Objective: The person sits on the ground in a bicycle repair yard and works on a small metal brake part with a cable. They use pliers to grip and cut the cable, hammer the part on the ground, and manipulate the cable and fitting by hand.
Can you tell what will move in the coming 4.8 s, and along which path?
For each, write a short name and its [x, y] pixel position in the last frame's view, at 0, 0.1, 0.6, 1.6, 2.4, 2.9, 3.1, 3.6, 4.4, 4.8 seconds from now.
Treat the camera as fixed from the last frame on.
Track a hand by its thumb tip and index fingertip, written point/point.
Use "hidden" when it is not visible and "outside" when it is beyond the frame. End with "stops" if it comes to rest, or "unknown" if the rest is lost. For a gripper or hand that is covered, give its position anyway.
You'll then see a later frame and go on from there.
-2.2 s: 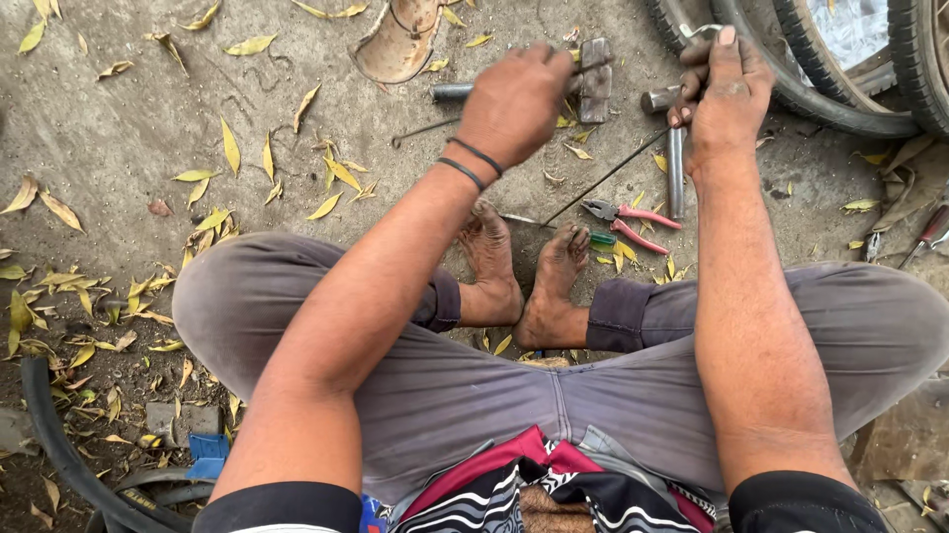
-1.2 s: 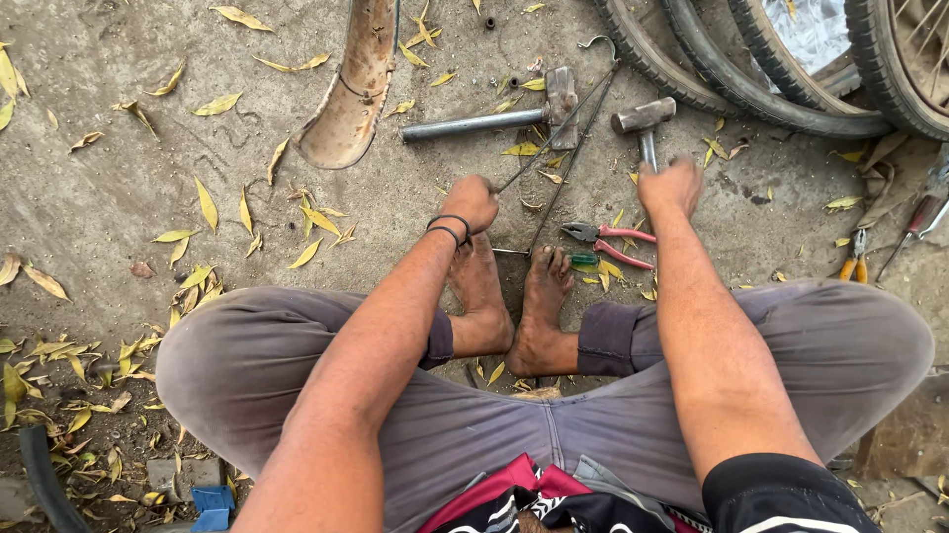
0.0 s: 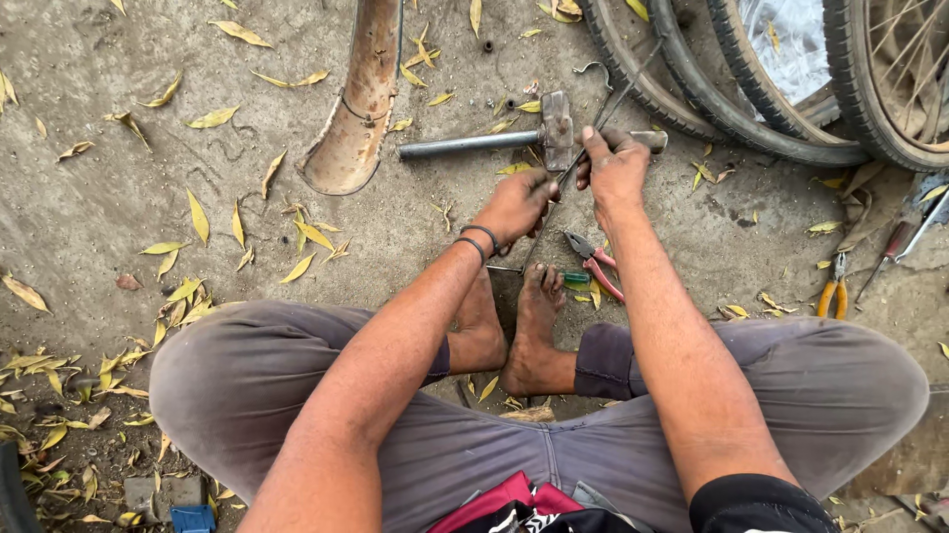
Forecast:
small steel-handled hammer: [647, 152] [647, 152] [647, 152] [647, 152] [629, 152] [593, 145] [575, 142] [563, 161] [571, 164] [630, 139]
large sledge hammer with pipe handle: [519, 138] [519, 138] [522, 131] [504, 105] [517, 119] stops
thin metal rod with eyelet: [599, 124] [589, 128] [540, 125] [536, 100] [531, 137] [532, 140] [534, 151] [524, 159] [537, 160] [546, 163]
left hand: [555, 187]/[551, 197] [546, 187]/[547, 191] [512, 163]/[509, 161] [518, 156]/[514, 153] [515, 164]/[513, 157] [517, 162]/[517, 157] [521, 169]/[520, 162] [508, 177]/[508, 173] [518, 189]/[518, 183] [517, 198]/[519, 193]
right hand: [584, 130]/[578, 138] [577, 137]/[573, 141] [559, 160]/[579, 135] [534, 175]/[537, 139] [612, 174]/[627, 182] [555, 150]/[573, 155] [546, 170]/[563, 185] [554, 186]/[572, 190] [557, 177]/[573, 192] [584, 151]/[591, 173]

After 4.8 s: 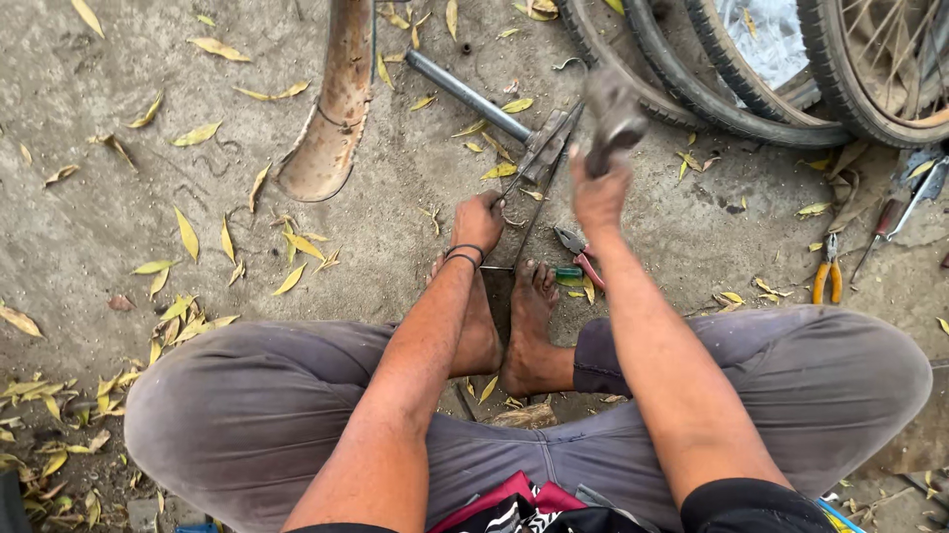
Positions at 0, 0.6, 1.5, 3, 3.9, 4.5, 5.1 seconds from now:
small steel-handled hammer: [609, 130] [611, 198] [619, 185] [587, 175] [614, 198] [613, 196] [608, 219]
thin metal rod with eyelet: [531, 160] [510, 205] [543, 151] [550, 161] [561, 84] [547, 92] [566, 76]
left hand: [504, 196]/[505, 191] [528, 182]/[533, 187] [529, 190]/[523, 184] [541, 191]/[533, 191] [561, 119]/[566, 114] [541, 136]/[553, 124] [548, 157]/[554, 142]
right hand: [566, 145]/[576, 166] [571, 221]/[589, 226] [595, 201]/[602, 213] [558, 202]/[575, 224] [584, 212]/[589, 227] [584, 215]/[591, 225] [583, 190]/[598, 189]

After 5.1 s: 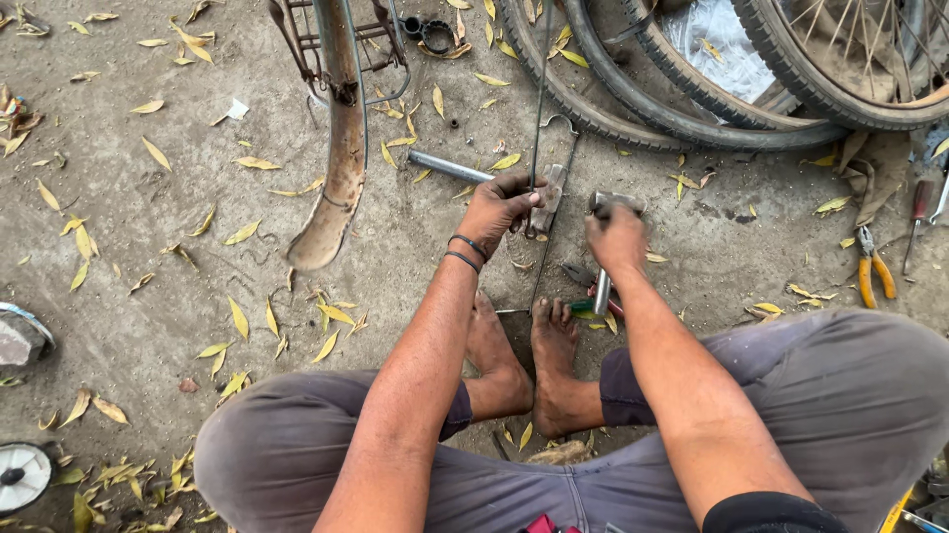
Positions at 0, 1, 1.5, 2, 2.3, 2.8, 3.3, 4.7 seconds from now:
small steel-handled hammer: [609, 244] [614, 288] stops
thin metal rod with eyelet: [538, 126] [471, 224] [454, 208] [451, 208] [461, 208] [495, 222] [519, 257] [540, 278]
thin metal rod with hooked clamp: [555, 222] [604, 227] [616, 227] [616, 228] [616, 229] [603, 234] [569, 234] [582, 292]
left hand: [537, 197]/[540, 183] [485, 226]/[476, 233] [469, 200]/[458, 216] [464, 197]/[453, 214] [474, 198]/[464, 217] [507, 216]/[506, 233] [542, 216]/[525, 224] [571, 247]/[577, 232]
right hand: [582, 223]/[598, 219] [577, 241]/[568, 244] [588, 241]/[579, 242] [587, 243]/[579, 245] [588, 244]/[579, 246] [571, 251]/[560, 253] [574, 190]/[572, 189] [603, 236]/[593, 225]

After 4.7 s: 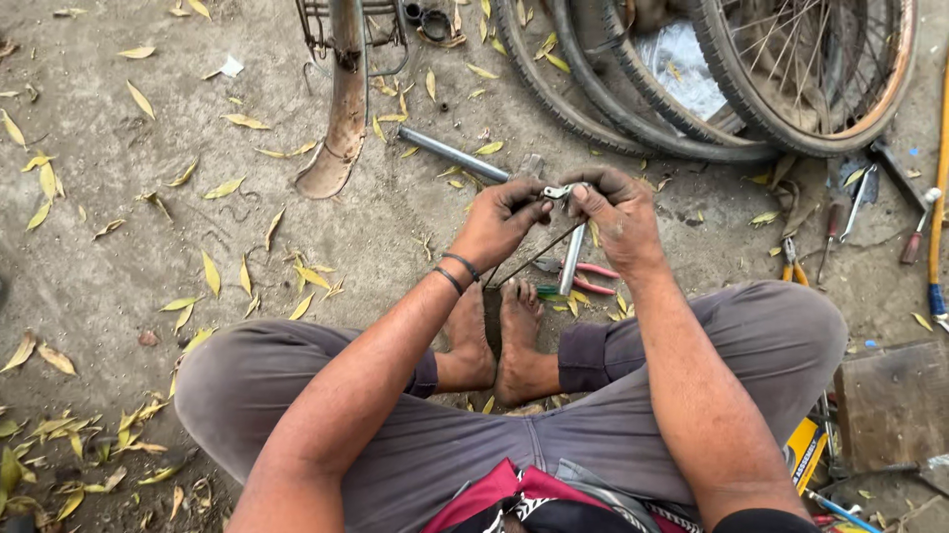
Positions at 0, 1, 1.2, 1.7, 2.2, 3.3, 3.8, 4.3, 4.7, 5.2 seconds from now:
thin metal rod with eyelet: [516, 234] [521, 226] [518, 226] [530, 218] [530, 218] [524, 221] [521, 220] [520, 225] stops
left hand: [545, 207]/[551, 196] [509, 163]/[517, 161] [541, 172]/[540, 162] [548, 187]/[557, 173] [547, 180]/[555, 170] [544, 184]/[545, 172] [540, 183]/[542, 171] [540, 184]/[542, 175] [543, 186]/[538, 179] [539, 187]/[532, 182]
right hand: [573, 192]/[566, 185] [561, 182]/[566, 175] [559, 187]/[563, 175] [566, 164]/[569, 171] [559, 160]/[558, 169] [553, 165]/[553, 167] [553, 164]/[555, 171] [554, 166]/[559, 178] stops

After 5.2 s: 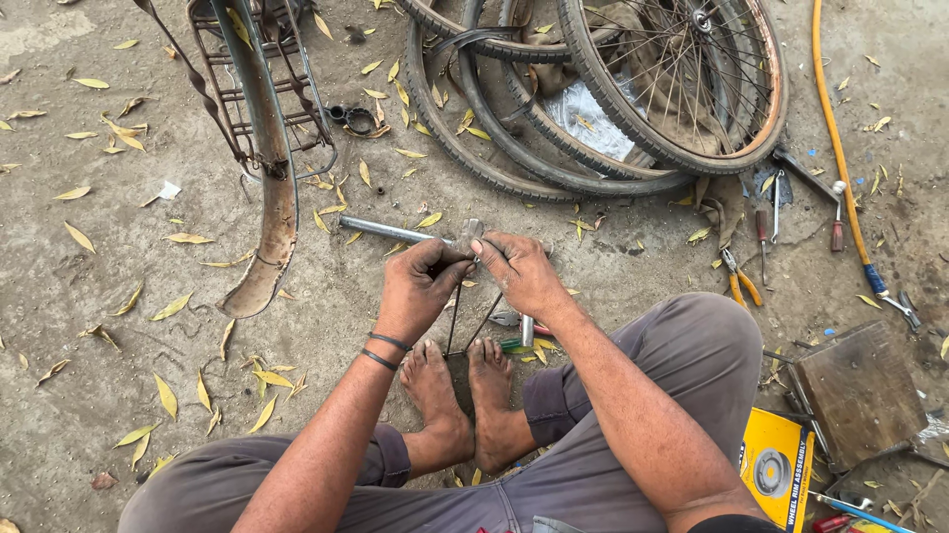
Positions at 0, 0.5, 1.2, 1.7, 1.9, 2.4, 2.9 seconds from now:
left hand: [468, 265]/[461, 262] [469, 266]/[469, 256] [465, 262]/[471, 257] [470, 263]/[475, 252] [474, 261]/[480, 252] [477, 265]/[483, 251] [483, 267]/[491, 265]
right hand: [476, 247]/[483, 252] [477, 246]/[484, 246] [482, 266]/[482, 244] [491, 254]/[491, 249] [495, 256]/[499, 244] [485, 262]/[483, 251] [489, 266]/[486, 258]

